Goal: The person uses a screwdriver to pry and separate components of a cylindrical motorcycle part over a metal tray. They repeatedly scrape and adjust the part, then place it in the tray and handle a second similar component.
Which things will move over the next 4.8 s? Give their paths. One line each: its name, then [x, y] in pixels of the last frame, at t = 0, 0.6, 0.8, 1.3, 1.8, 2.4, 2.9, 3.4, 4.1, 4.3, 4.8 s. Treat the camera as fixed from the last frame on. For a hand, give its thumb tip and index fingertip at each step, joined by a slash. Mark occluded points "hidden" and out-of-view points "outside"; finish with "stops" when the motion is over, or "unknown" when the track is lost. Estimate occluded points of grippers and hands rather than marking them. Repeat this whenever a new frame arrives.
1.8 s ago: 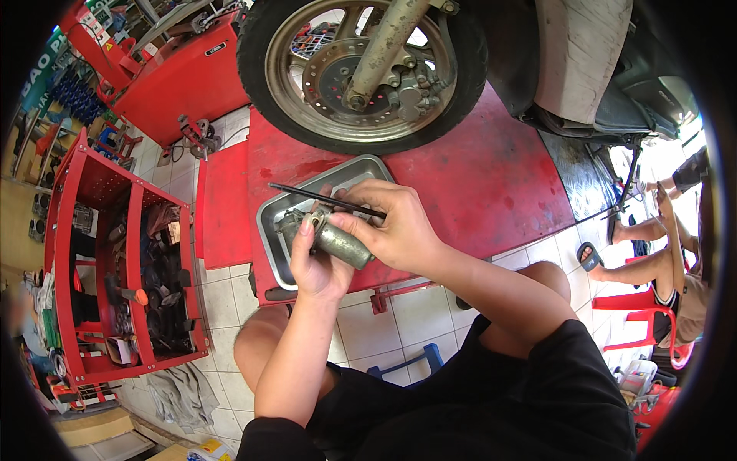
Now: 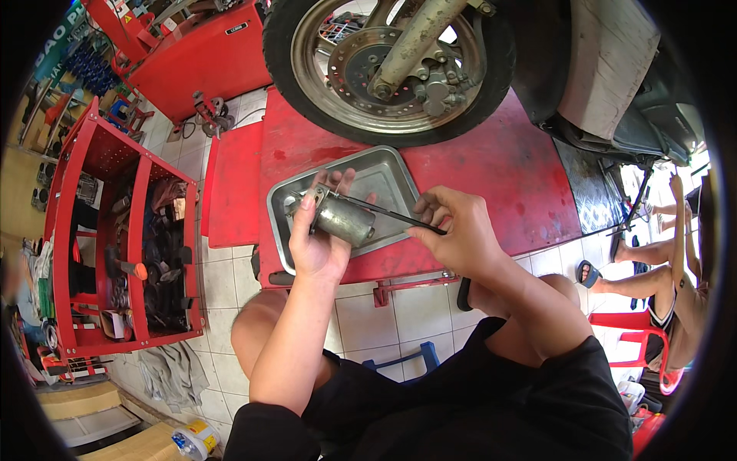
long black screwdriver: [387, 213] [388, 210] [387, 211] [388, 210] [392, 198] [393, 187] [389, 207] [382, 211] stops
left hand: [306, 196]/[327, 170] [311, 195]/[331, 172] [309, 196]/[334, 173] [312, 196]/[332, 173] [306, 195]/[331, 177] [288, 190]/[320, 173] [292, 196]/[322, 178] [301, 195]/[322, 180] [307, 196]/[327, 180] stops
right hand: [417, 227]/[423, 211] [415, 225]/[414, 205] [420, 226]/[415, 212] [416, 220]/[414, 206] [414, 215]/[412, 192] [417, 204]/[417, 185] [416, 223]/[411, 209] [415, 228]/[409, 214] [416, 227]/[412, 205] stops

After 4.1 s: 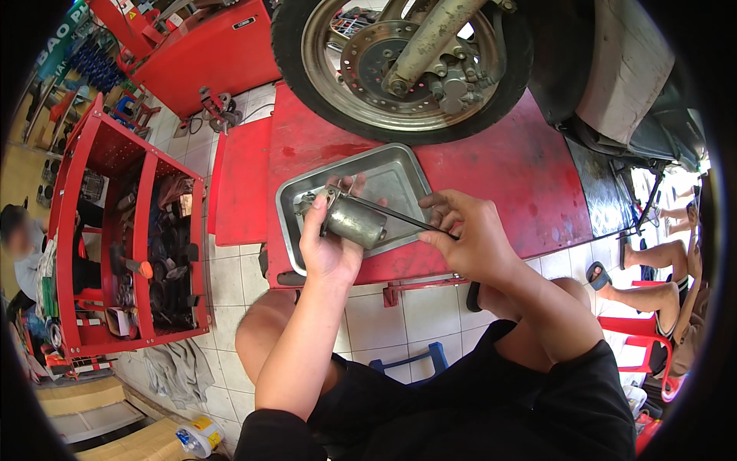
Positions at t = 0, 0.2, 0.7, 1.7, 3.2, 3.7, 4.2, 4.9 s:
long black screwdriver: [400, 216] [400, 215] [401, 215] [402, 214] [402, 216] [400, 220] [401, 234] [403, 229]
right hand: [430, 229]/[428, 206] [430, 231]/[428, 207] [432, 229]/[430, 208] [431, 231]/[433, 212] [431, 233]/[431, 211] [426, 232]/[422, 223] [423, 240]/[410, 253] [418, 240]/[411, 248]

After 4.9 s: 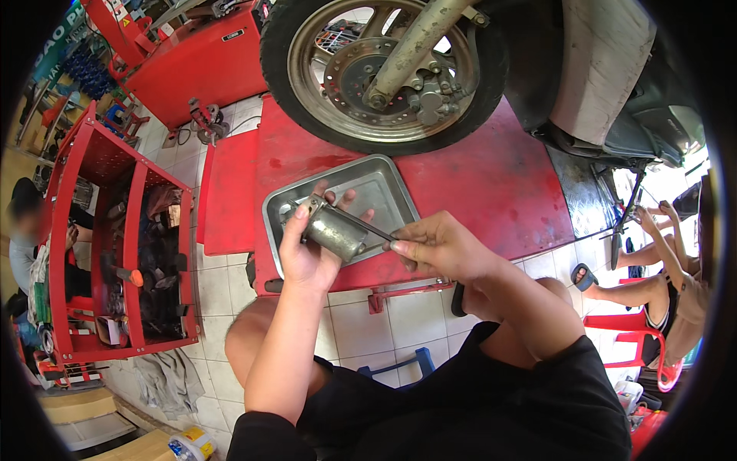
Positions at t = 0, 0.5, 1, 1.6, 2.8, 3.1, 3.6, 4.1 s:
cylindrical metal starter motor: [334, 230] [285, 220] [280, 218] [280, 218] [309, 269] [339, 255] [320, 226] [330, 218]
long black screwdriver: [382, 234] [361, 213] [364, 213] [351, 207] [374, 228] [428, 219] [372, 252] [406, 209]
left hand: [300, 206]/[324, 184] [244, 202]/[258, 194] [242, 202]/[256, 193] [243, 197]/[262, 195] [277, 246]/[301, 242] [316, 227]/[331, 227] [288, 203]/[306, 197] [285, 201]/[313, 181]
right hand: [397, 244]/[391, 252] [380, 217]/[379, 213] [381, 218]/[383, 215] [371, 232]/[373, 219] [392, 252]/[400, 229] [420, 254]/[427, 247] [369, 284]/[365, 258] [384, 247]/[378, 251]

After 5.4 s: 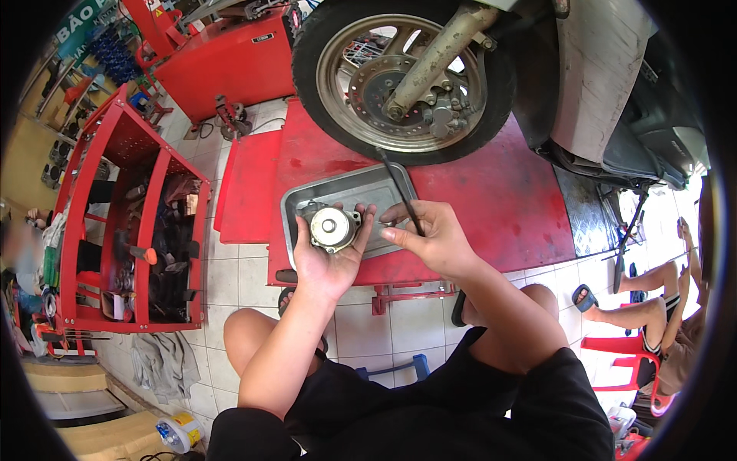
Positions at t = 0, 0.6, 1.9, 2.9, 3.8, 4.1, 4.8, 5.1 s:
cylindrical metal starter motor: [332, 227] [342, 240] [344, 249] [344, 246] [346, 249] [347, 250] stops
long black screwdriver: [402, 194] [372, 224] [359, 231] [361, 228] [362, 231] stops
left hand: [302, 213]/[340, 205] [305, 215]/[350, 213] [316, 223]/[359, 225] [313, 226]/[351, 221] [314, 227]/[351, 224] stops
right hand: [387, 232]/[386, 223] [381, 242]/[379, 223] [384, 253]/[381, 233] [380, 256]/[378, 234] [384, 255]/[381, 235] stops

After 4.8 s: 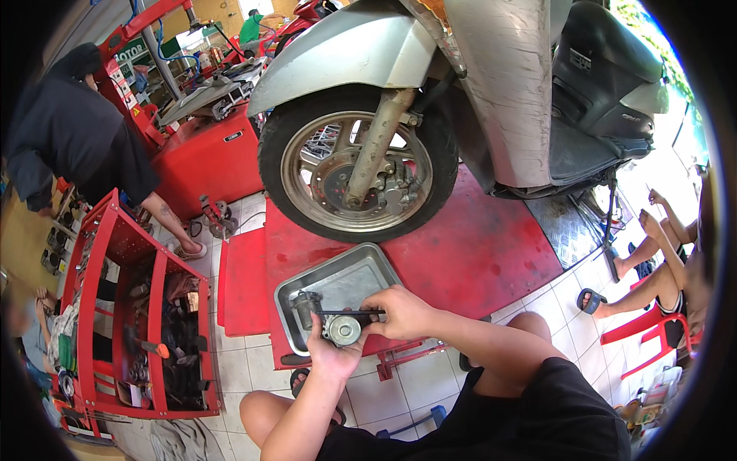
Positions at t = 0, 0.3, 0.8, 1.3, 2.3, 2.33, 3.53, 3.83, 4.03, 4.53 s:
cylindrical metal starter motor: [343, 330] [345, 329] [345, 328] [344, 330] [330, 322] stops
long black screwdriver: [350, 312] [351, 312] [351, 312] [350, 313] [387, 265] [390, 264] [381, 288] [389, 268] [386, 277] [394, 268]
right hand: [371, 330]/[367, 315] [372, 330]/[368, 314] [372, 331]/[368, 314] [370, 332]/[368, 314] [382, 279]/[373, 268] [382, 283]/[373, 272] [381, 293]/[371, 289] [382, 281]/[373, 261] [385, 268]/[374, 246] [376, 284]/[365, 277]

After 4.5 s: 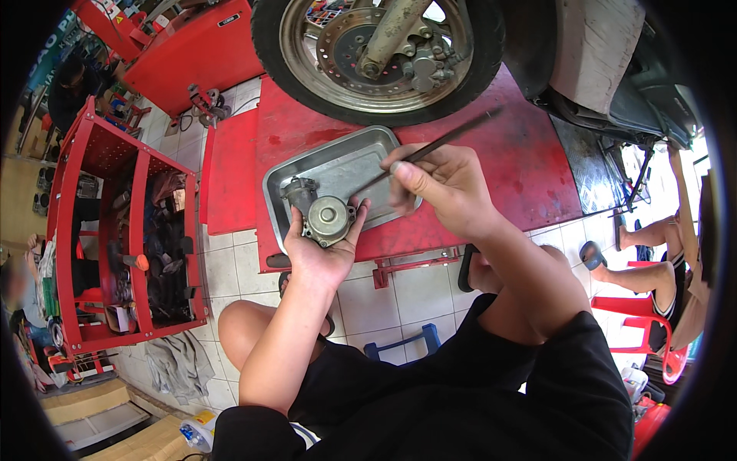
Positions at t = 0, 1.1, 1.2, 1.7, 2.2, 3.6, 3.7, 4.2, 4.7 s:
cylindrical metal starter motor: [328, 218] [335, 222] [336, 222] [349, 228] [351, 227] [354, 231] [352, 232] [344, 232] [333, 226]
long black screwdriver: [423, 152] [400, 180] [399, 183] [405, 186] [413, 190] [407, 198] [410, 202] [395, 195] [400, 189]
left hand: [295, 207]/[332, 193] [299, 208]/[338, 196] [300, 209]/[338, 197] [313, 212]/[354, 205] [318, 213]/[359, 207] [320, 213]/[357, 208] [320, 213]/[357, 207] [316, 215]/[351, 201] [310, 211]/[338, 196]
right hand: [398, 169]/[381, 161] [381, 205]/[374, 200] [380, 207]/[374, 202] [405, 187]/[376, 143] [429, 167]/[407, 134] [419, 194]/[411, 177] [415, 197]/[412, 171] [397, 200]/[394, 167] [381, 210]/[383, 171]

